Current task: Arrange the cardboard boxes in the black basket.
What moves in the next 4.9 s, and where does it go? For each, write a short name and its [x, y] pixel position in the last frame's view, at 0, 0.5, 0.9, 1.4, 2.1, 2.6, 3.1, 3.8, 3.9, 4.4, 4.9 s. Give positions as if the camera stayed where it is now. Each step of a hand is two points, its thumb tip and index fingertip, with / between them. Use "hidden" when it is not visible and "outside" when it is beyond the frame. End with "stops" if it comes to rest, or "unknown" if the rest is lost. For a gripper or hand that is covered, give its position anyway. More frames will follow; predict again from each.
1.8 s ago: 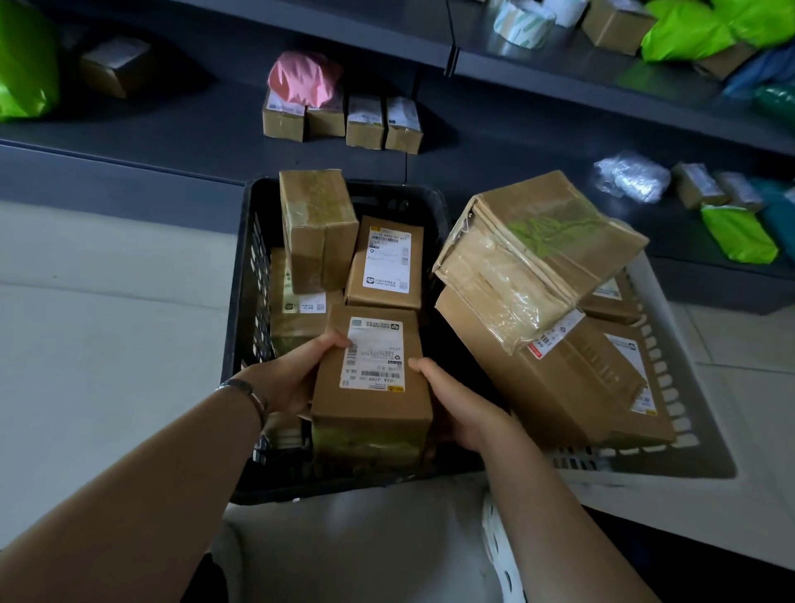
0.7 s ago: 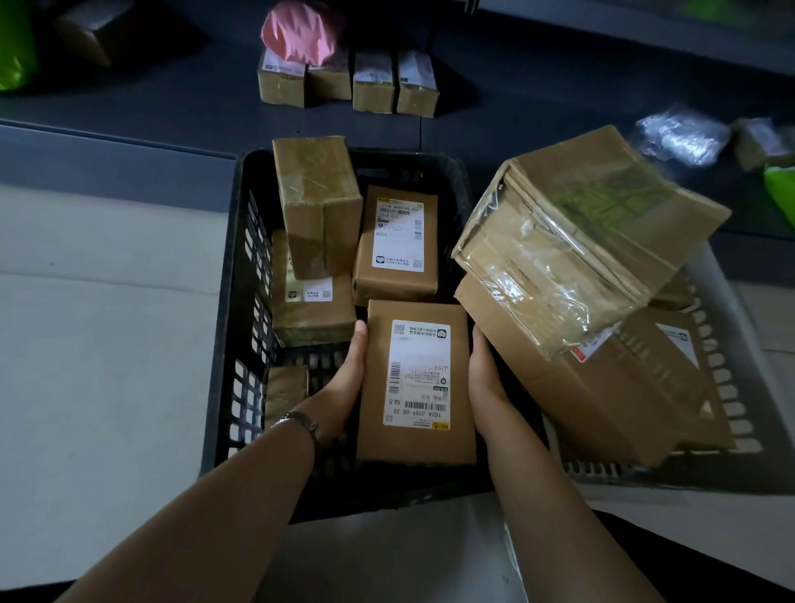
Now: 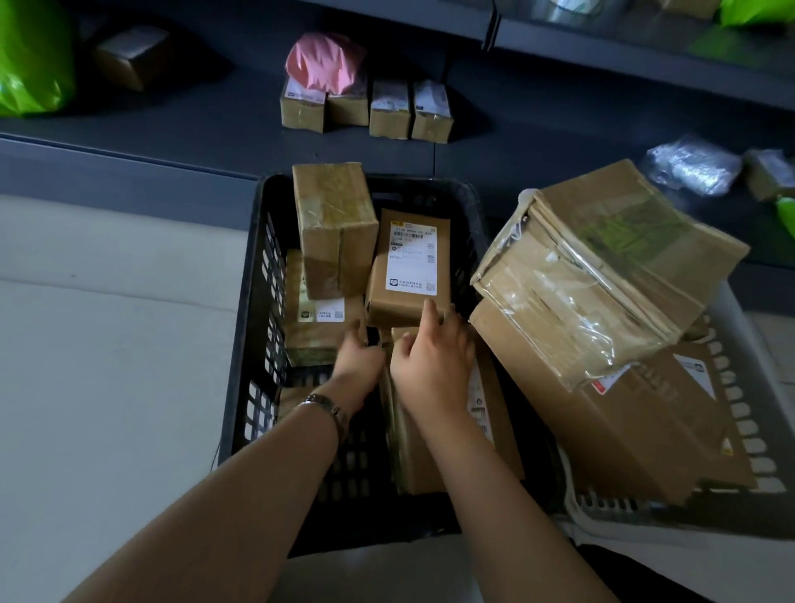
medium cardboard box with white label: [410, 266] [426, 274] [436, 273] stops
cardboard box with yellowish tape over its label: [335, 228] [335, 228] [333, 220] [352, 249] [315, 262] [316, 299] stops
small narrow cardboard box with label: [293, 400] [293, 400] [293, 400] [293, 400] [293, 400] [298, 445] [329, 416] [327, 262] [325, 260] [317, 228] [317, 228]
left hand: [383, 345]/[369, 324] [354, 318]/[367, 303] [303, 245]/[301, 228] [307, 240]/[320, 235] [309, 277]/[314, 305] [317, 371]/[312, 369] [340, 318]/[341, 326] [319, 322]/[273, 281] [327, 332]/[296, 338] [323, 341]/[328, 331] [373, 231]/[393, 232]
right hand: [408, 335]/[431, 297] [415, 303]/[447, 276] [340, 222]/[376, 179] [378, 238]/[402, 231] [337, 292]/[369, 264] [324, 395]/[325, 374] [337, 338]/[351, 364] [355, 280]/[376, 295] [351, 277]/[373, 293] [355, 282]/[351, 292] [412, 261]/[420, 230]

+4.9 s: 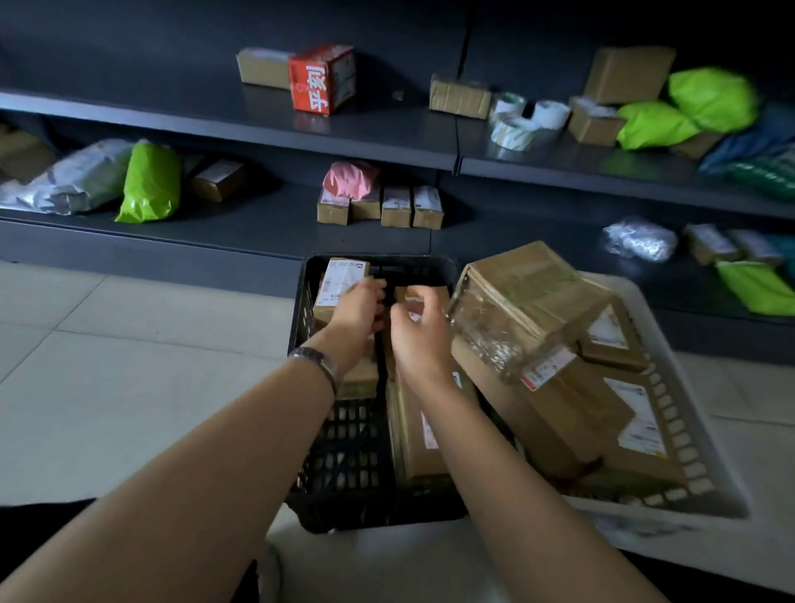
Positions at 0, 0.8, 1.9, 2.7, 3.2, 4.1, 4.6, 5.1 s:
worn cardboard box with clear tape: [527, 307] [525, 287] [363, 272] [412, 296] [406, 289] stops
long cardboard box with red-marked label: [547, 395] [547, 395] [547, 395] [566, 379] [560, 356] [393, 324] [336, 381] [336, 392]
left hand: [378, 286]/[391, 287] [470, 259]/[473, 250] [338, 272]/[303, 261] [400, 321]/[403, 310] [516, 354]/[517, 351] [365, 284]/[345, 295] [320, 333]/[296, 334] [302, 336]/[282, 340]
right hand: [399, 301]/[405, 285] [571, 315]/[589, 306] [398, 311]/[424, 294] [474, 314]/[498, 285] [576, 358]/[614, 377] [430, 280]/[455, 286] [351, 350]/[377, 347] [351, 332]/[370, 342]

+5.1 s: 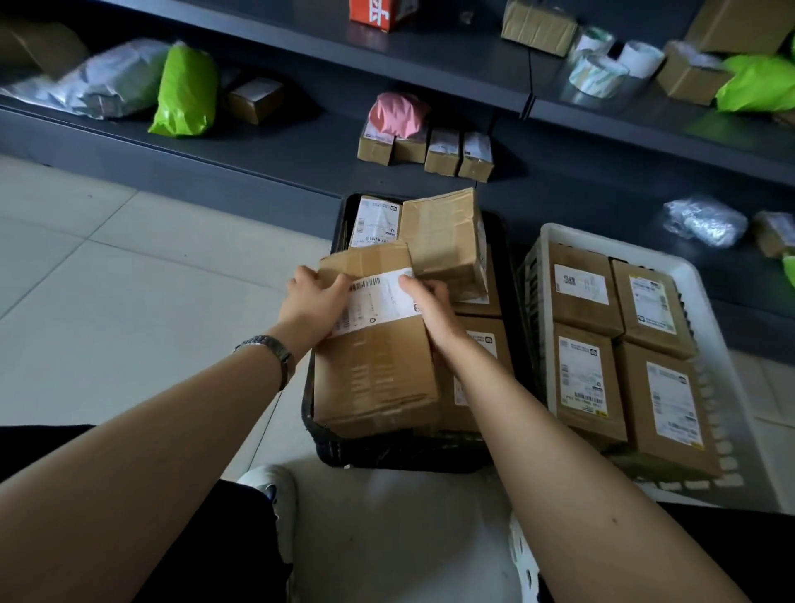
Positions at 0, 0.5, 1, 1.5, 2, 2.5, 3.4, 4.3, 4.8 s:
small narrow cardboard box with label: [375, 224] [375, 224] [375, 224] [375, 224] [375, 224] [375, 224] [375, 224] [375, 231] [391, 238]
worn cardboard box with clear tape: [446, 240] [446, 240] [446, 240] [446, 240] [446, 240] [455, 234] [408, 279] [377, 377] [377, 377]
long cardboard box with red-marked label: [373, 336] [384, 354] [376, 370] [378, 384] [379, 384] [374, 388] [374, 388] hidden hidden
left hand: [344, 274]/[321, 276] [378, 316]/[359, 283] [378, 367]/[368, 325] [363, 390]/[366, 348] [386, 353]/[382, 349] [436, 237]/[417, 232] [422, 234]/[371, 218] [361, 237]/[347, 223] [371, 235]/[353, 252]
right hand: [396, 276]/[410, 290] [416, 305]/[424, 312] [375, 354]/[394, 320] [375, 382]/[395, 353] [386, 363]/[383, 348] [480, 237]/[499, 245] [462, 257]/[430, 274] [403, 292]/[411, 281] [402, 247]/[419, 259]

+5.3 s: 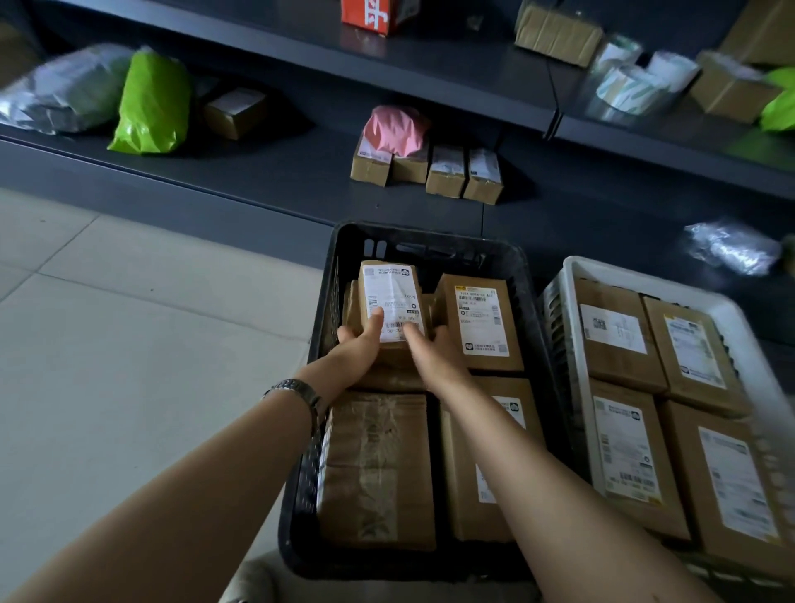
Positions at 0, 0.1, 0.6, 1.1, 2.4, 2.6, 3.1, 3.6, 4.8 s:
medium cardboard box with white label: [479, 323] [479, 323] [479, 323] [479, 323] [479, 321] [482, 323] [471, 322] [468, 315] [471, 306]
cardboard box with yellowish tape over its label: [390, 354] [390, 354] [386, 322] [380, 315] [403, 331] [405, 334] [410, 330] [406, 322] [401, 330]
small narrow cardboard box with label: [391, 305] [396, 302] [382, 263] [371, 259] [402, 268] stops
left hand: [378, 307]/[346, 323] [370, 293]/[357, 305] [389, 324]/[367, 287] [390, 319]/[367, 285] [386, 360]/[374, 338] [371, 368]/[355, 353] [405, 395]/[373, 330] [398, 378]/[374, 319] [477, 498]/[474, 399]
right hand: [406, 320]/[424, 326] [401, 313]/[428, 310] [381, 294]/[399, 234] [387, 263]/[381, 240] [478, 352]/[498, 325] [490, 360]/[515, 336] [457, 361]/[478, 318] [456, 367]/[464, 308] [479, 358]/[494, 325]

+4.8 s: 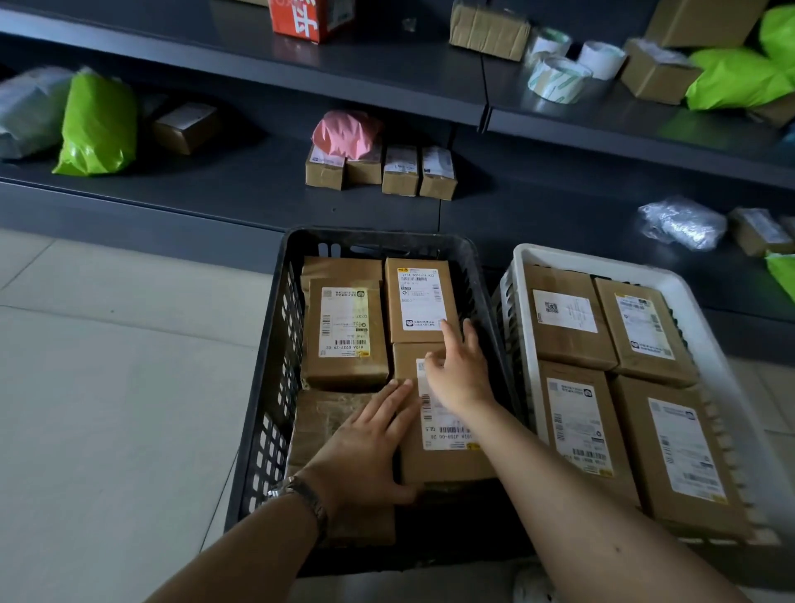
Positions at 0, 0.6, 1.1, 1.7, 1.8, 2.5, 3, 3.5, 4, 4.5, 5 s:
medium cardboard box with white label: [421, 300] [424, 303] [427, 307] [427, 307] [427, 307] [427, 307] [422, 305] [425, 310] [426, 309] [427, 312] [437, 323]
worn cardboard box with clear tape: [339, 460] [339, 460] [341, 465] [341, 443] [340, 440] [336, 456] stops
left hand: [428, 486]/[424, 390] [407, 350]/[400, 320] [390, 485]/[395, 398] [343, 538]/[374, 447] [352, 520]/[370, 440] [347, 379]/[314, 335] [341, 369]/[321, 318] [344, 373]/[324, 321] [408, 355]/[398, 322] [429, 373]/[411, 330] [360, 399]/[349, 346]
right hand: [431, 350]/[445, 317] [439, 345]/[454, 322] [413, 397]/[421, 360] [394, 436]/[391, 391] [388, 423]/[390, 381] [350, 384]/[357, 335] [426, 339]/[448, 317] [429, 349]/[452, 321] [432, 339]/[448, 318] [435, 347]/[446, 321] [441, 373]/[460, 339]

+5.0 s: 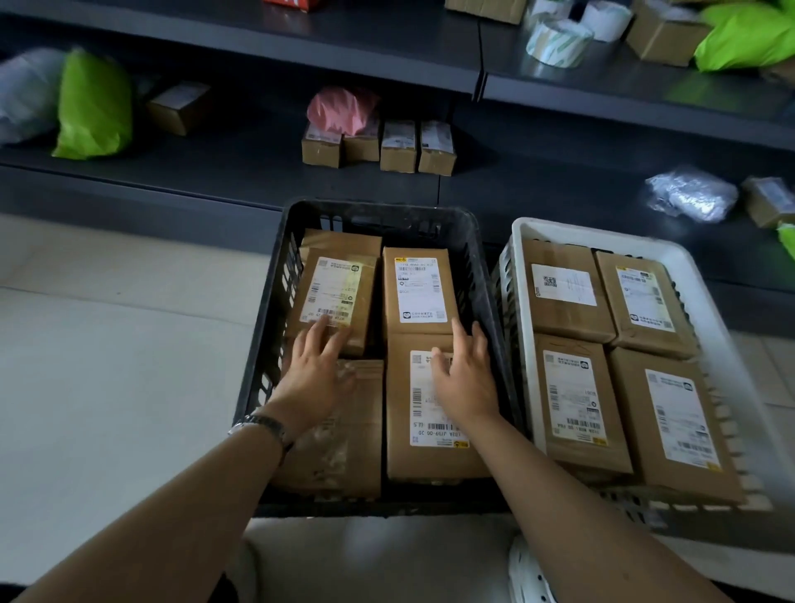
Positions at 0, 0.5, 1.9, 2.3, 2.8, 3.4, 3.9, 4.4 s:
worn cardboard box with clear tape: [332, 429] [332, 427] [333, 420] [328, 420] [324, 401] [332, 400] stops
left hand: [357, 372]/[345, 320] [356, 485]/[379, 398] [338, 368]/[303, 309] [313, 381]/[298, 357] [316, 335]/[303, 325] [338, 333]/[331, 313] [344, 359]/[300, 357] [347, 329]/[320, 302]
right hand: [436, 346]/[456, 313] [420, 401]/[471, 352] [421, 337]/[446, 307] [440, 364]/[472, 333] [460, 364]/[489, 340] [449, 343]/[471, 325] [449, 364]/[468, 362] [438, 336]/[470, 316]

